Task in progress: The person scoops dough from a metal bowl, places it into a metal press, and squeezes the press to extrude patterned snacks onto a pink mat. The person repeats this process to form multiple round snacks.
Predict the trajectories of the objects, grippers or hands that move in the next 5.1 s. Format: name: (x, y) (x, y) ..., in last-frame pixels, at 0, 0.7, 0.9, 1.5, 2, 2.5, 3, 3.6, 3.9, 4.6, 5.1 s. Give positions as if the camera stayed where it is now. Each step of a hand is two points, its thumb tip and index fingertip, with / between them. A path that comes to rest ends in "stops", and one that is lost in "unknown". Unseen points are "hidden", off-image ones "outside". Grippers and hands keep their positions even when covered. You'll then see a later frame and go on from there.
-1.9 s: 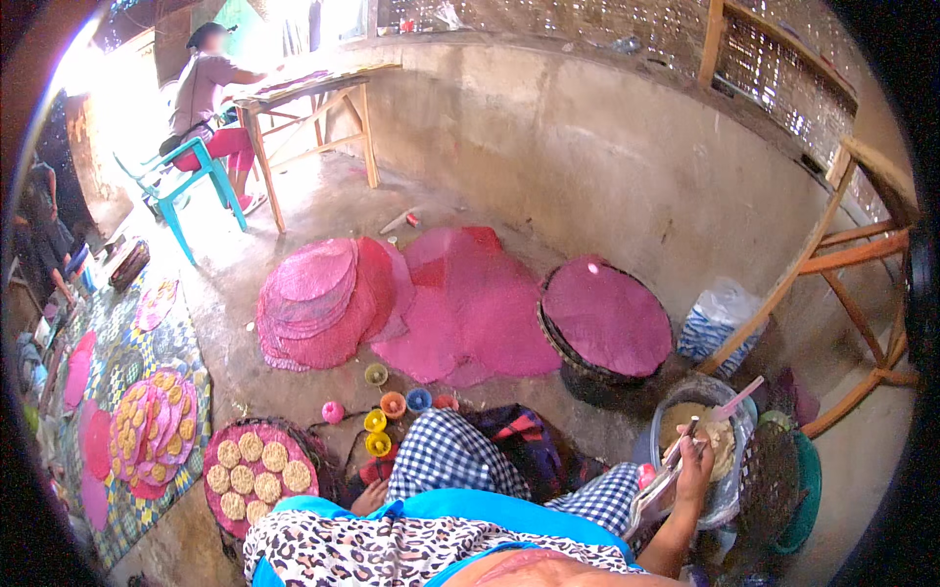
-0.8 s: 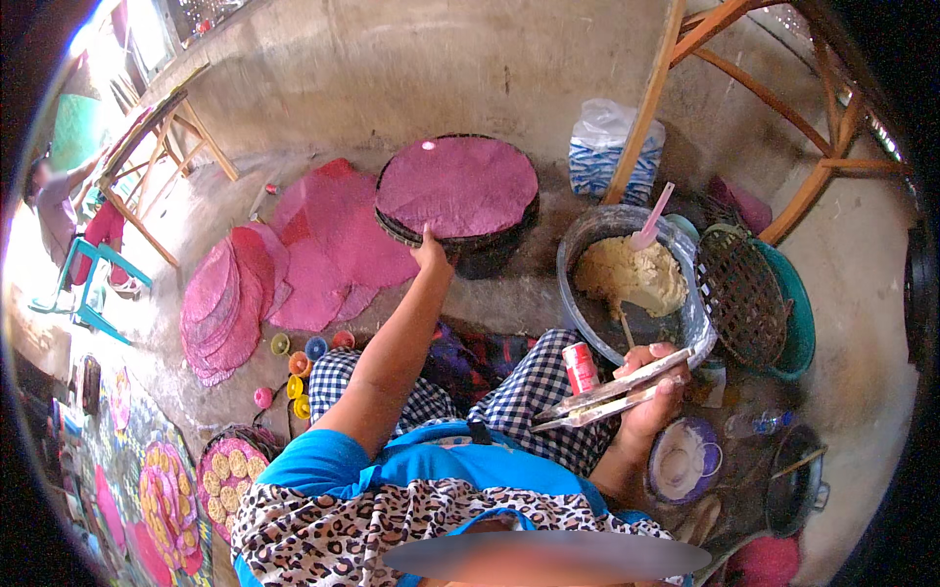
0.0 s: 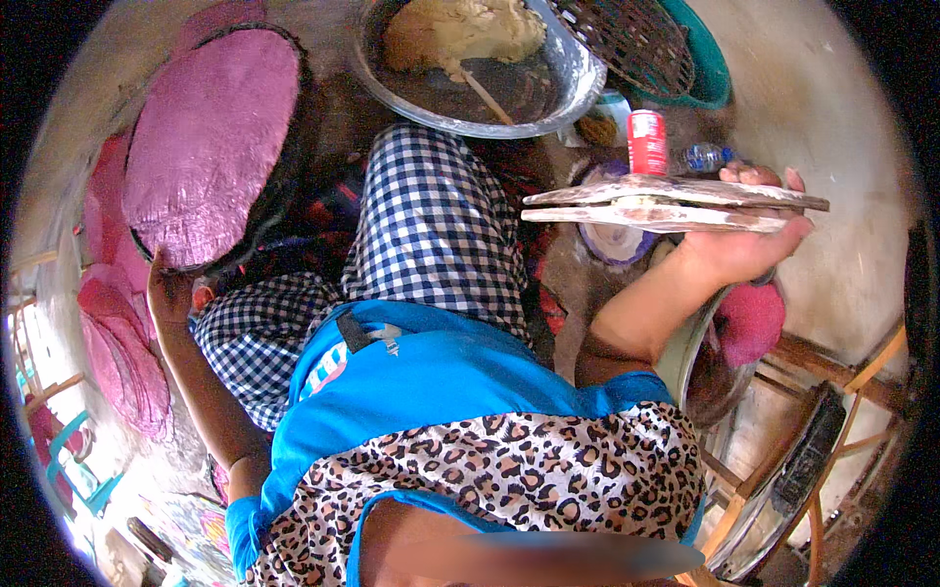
press handle with red can barrel: (654, 186) (563, 157) (529, 137) (247, 207) (141, 263) (140, 279) (137, 307) (154, 367) (138, 324) (134, 272) (117, 231)
press handle with white plunger: (658, 217) (582, 185) (554, 167) (288, 231) (119, 282) (120, 297) (120, 323) (148, 338) (137, 302) (97, 213) (188, 46)
white plastic ring mold: (652, 204) (652, 204) (652, 204) (652, 204) (652, 204) (641, 201) (646, 192) (177, 200) (155, 242) stops
left hand: (159, 253)/(171, 239) (149, 243)/(138, 249) (147, 272)/(139, 272) (289, 237)/(272, 207) (160, 258)/(156, 246) (162, 284)/(159, 274) (167, 304)/(162, 295) (149, 333)/(143, 328) (139, 320)/(126, 319) (123, 264)/(115, 248) (124, 224)/(121, 218)
right hand: (811, 240)/(788, 171) (745, 118)/(690, 64) (721, 74)/(653, 25) (237, 190)/(237, 90) (628, 217)/(637, 225) (615, 210)/(622, 217) (665, 208)/(669, 212) (198, 156)/(207, 145) (140, 189)/(157, 171) (143, 250)/(166, 190) (236, 61)/(249, 109)

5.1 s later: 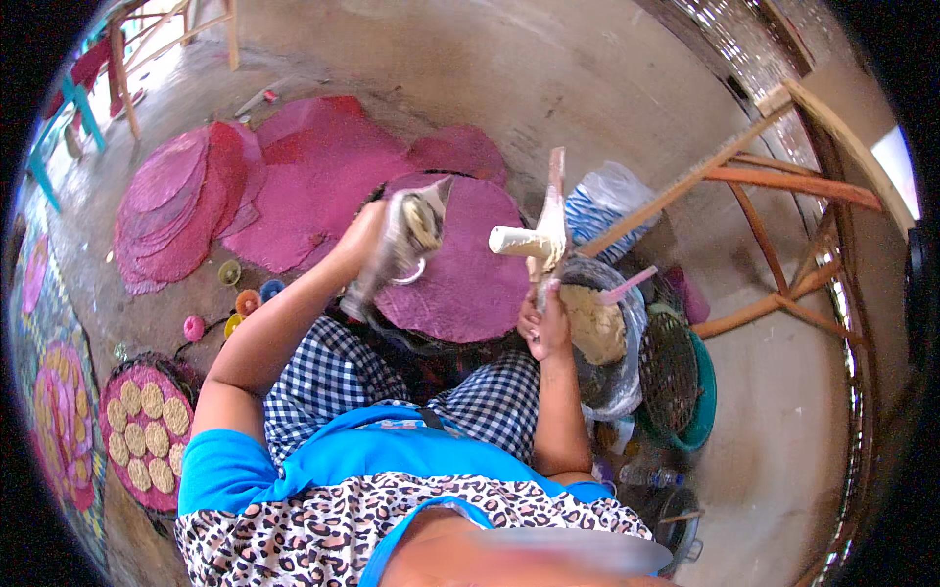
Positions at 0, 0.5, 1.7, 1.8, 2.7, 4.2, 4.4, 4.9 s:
press handle with red can barrel: (411, 227) (403, 179) (218, 243) (213, 243) (239, 202) (404, 183) (409, 186) (412, 190)
press handle with white plunger: (545, 239) (442, 297) (265, 311) (262, 310) (279, 282) (356, 242) (363, 249) (364, 249)
flat wooden dough spatula: (572, 371) (572, 371) (602, 359) (601, 356) (612, 312) (560, 217) (557, 226) (568, 236)
left hand: (424, 237)/(420, 228) (431, 207)/(433, 183) (254, 258)/(250, 229) (256, 257)/(252, 229) (271, 238)/(271, 211) (416, 178)/(411, 159) (411, 175)/(414, 156) (417, 181)/(414, 160)
right hand: (554, 280)/(527, 296) (521, 329)/(496, 327) (598, 353)/(598, 356) (596, 351)/(596, 353) (623, 324)/(622, 324) (542, 225)/(541, 215) (530, 226)/(532, 216) (521, 227)/(523, 212)

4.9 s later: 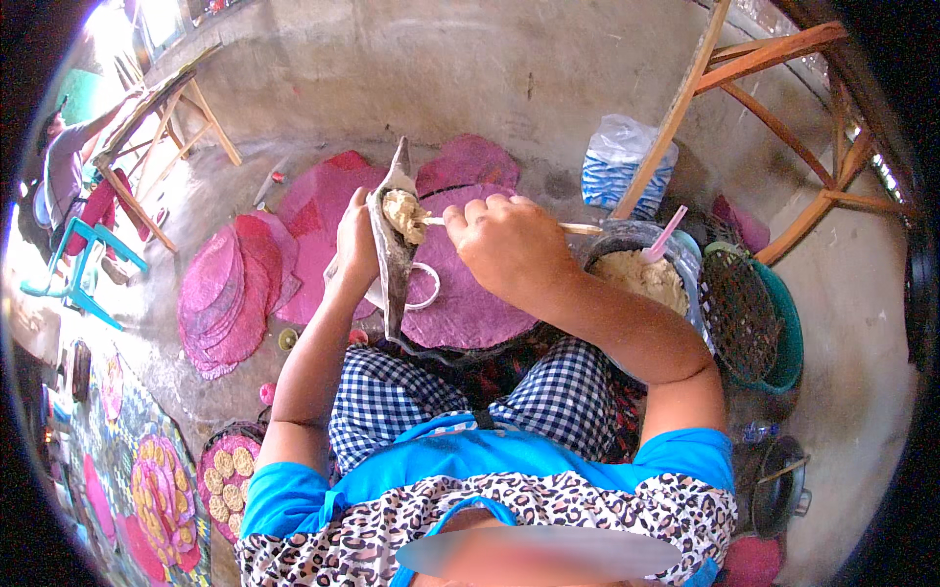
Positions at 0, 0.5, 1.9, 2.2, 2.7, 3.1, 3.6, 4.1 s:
press handle with red can barrel: (394, 225) (386, 213) (389, 211) (377, 197) (233, 240) (229, 266) (384, 216) (394, 258)
press handle with white plunger: (370, 291) (375, 290) (379, 286) (371, 283) (302, 328) (305, 344) (455, 339) (517, 289)
flat wooden dough spatula: (492, 223) (455, 218) (452, 214) (473, 218) (648, 305) (655, 313) (646, 334) (646, 334)
left hand: (393, 215)/(385, 198) (407, 207)/(398, 184) (411, 204)/(404, 182) (400, 219)/(400, 194) (230, 240)/(257, 216) (215, 266)/(243, 242) (321, 260)/(381, 236) (409, 259)/(399, 237)
right hand: (472, 227)/(473, 211) (474, 221)/(483, 232) (472, 224)/(483, 240) (490, 233)/(491, 253) (656, 319)/(650, 318) (646, 304)/(645, 306) (482, 317)/(456, 311) (534, 242)/(488, 253)

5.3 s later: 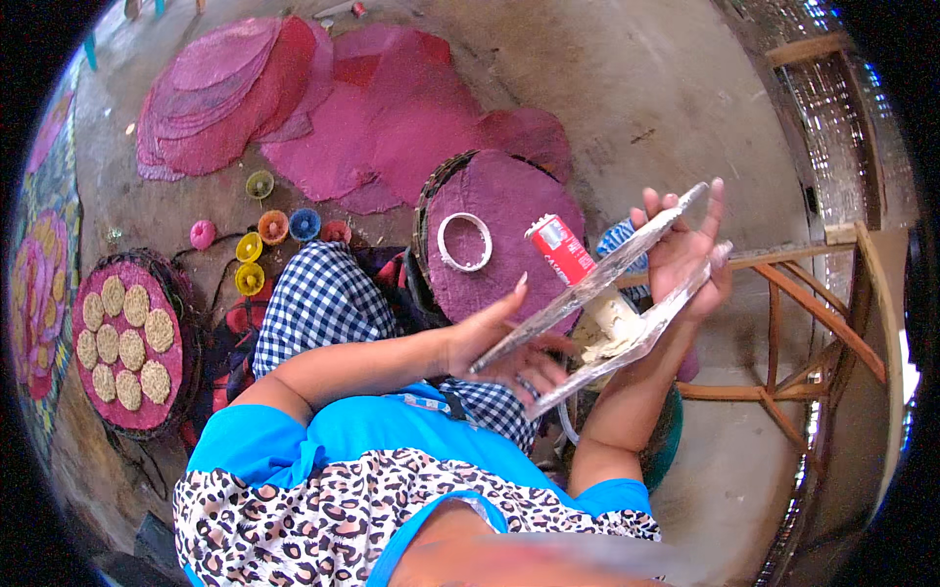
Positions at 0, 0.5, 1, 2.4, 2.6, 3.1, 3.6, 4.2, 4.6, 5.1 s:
press handle with red can barrel: (585, 285) (514, 255) (501, 254) (505, 238) (490, 224) (547, 252) (583, 307) (582, 325) (540, 319) (524, 308)
press handle with white plunger: (629, 335) (567, 252) (550, 242) (544, 226) (525, 205) (583, 258) (616, 331) (613, 353) (573, 325) (555, 305)
white plastic ring mold: (464, 242) (464, 242) (464, 242) (464, 242) (464, 242) (463, 245) (463, 244) (490, 294) stops
left hand: (524, 281)/(568, 340) (518, 280)/(581, 330) (501, 270)/(565, 316) (519, 268)/(538, 309) (512, 255)/(531, 286) (549, 291)/(588, 347) (567, 337)/(590, 410) (562, 347)/(574, 429) (547, 349)/(555, 394) (541, 340)/(545, 369)
right hand: (723, 254)/(712, 181) (559, 171)/(547, 162) (525, 139)/(520, 164) (567, 175)/(507, 187) (493, 264)/(496, 234) (464, 282)/(507, 209) (459, 284)/(511, 212) (497, 319)/(537, 266) (583, 221)/(576, 216) (522, 216)/(536, 226)

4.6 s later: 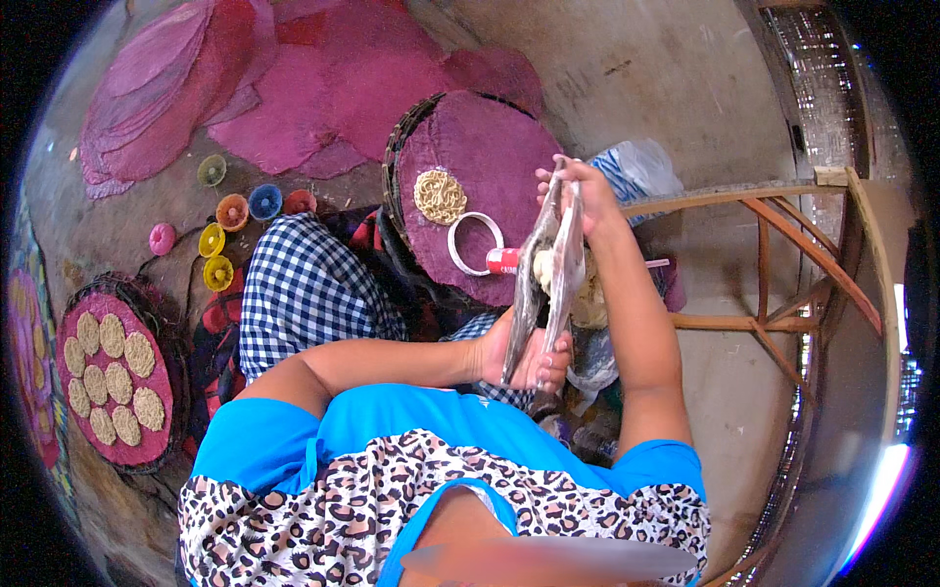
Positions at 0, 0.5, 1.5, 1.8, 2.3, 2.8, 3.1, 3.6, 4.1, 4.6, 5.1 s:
press handle with red can barrel: (532, 264) (513, 254) (524, 246) (494, 222) (279, 163) (334, 178) (541, 298) (542, 308) (446, 240) (440, 324) (516, 216)
press handle with white plunger: (567, 267) (546, 247) (554, 239) (523, 211) (288, 126) (358, 148) (564, 309) (543, 331) (484, 221) (520, 291) (576, 240)
left hand: (544, 295)/(559, 342) (536, 286)/(545, 318) (548, 296)/(533, 325) (521, 267)/(502, 298) (323, 209)/(313, 235) (369, 221)/(362, 264) (491, 299)/(487, 351) (491, 319)/(513, 295) (469, 231)/(465, 197) (477, 327)/(504, 270) (516, 232)/(514, 200)
right hand: (565, 157)/(557, 153) (498, 157)/(514, 166) (587, 182)/(536, 189) (516, 239)/(514, 215) (471, 275)/(491, 242) (505, 266)/(519, 233) (654, 291)/(616, 231) (590, 287)/(575, 262) (491, 346)/(514, 285) (539, 369)/(549, 311) (569, 283)/(541, 278)

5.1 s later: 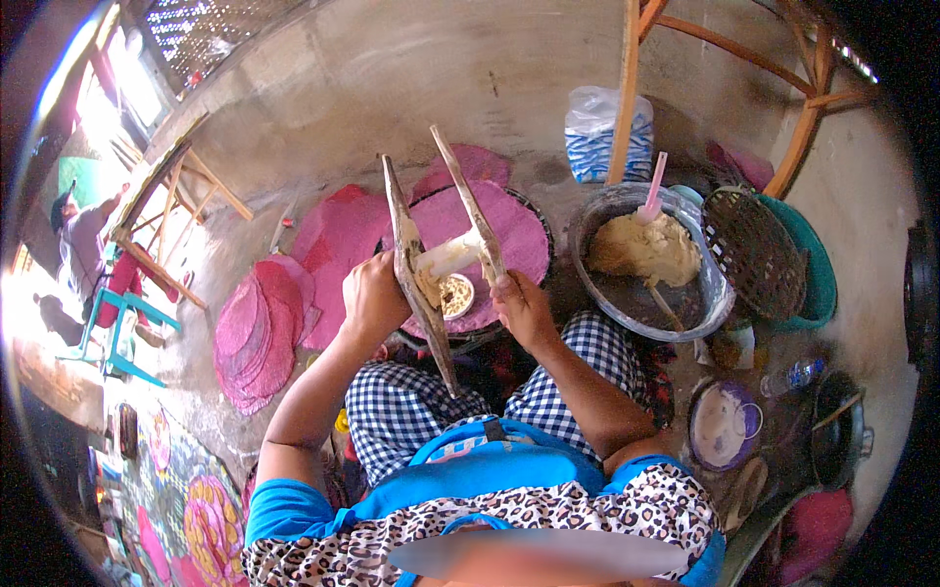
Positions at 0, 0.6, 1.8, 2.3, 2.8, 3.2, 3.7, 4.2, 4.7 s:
press handle with red can barrel: (411, 271) (423, 187) (248, 351) (254, 354) (263, 342) (263, 346) (258, 348) (257, 340) (273, 308)
press handle with white plunger: (477, 242) (510, 288) (313, 375) (318, 381) (325, 376) (323, 377) (326, 376) (325, 371) (338, 363)
flat wooden dough spatula: (664, 307) (664, 307) (709, 256) (700, 252) (689, 246) (679, 245) (664, 248) (675, 261) (672, 214)
left hand: (421, 280)/(402, 264) (456, 189)/(466, 179) (260, 336)/(261, 321) (266, 342)/(265, 327) (277, 339)/(274, 318) (279, 338)/(275, 322) (277, 338)/(275, 324) (276, 340)/(274, 321) (300, 316)/(291, 294)
right hand: (499, 276)/(494, 290) (538, 298)/(511, 345) (703, 253)/(705, 255) (692, 252)/(695, 254) (680, 249)/(682, 250) (670, 251)/(672, 249) (654, 254)/(658, 251) (661, 261)/(670, 259) (689, 229)/(687, 225)

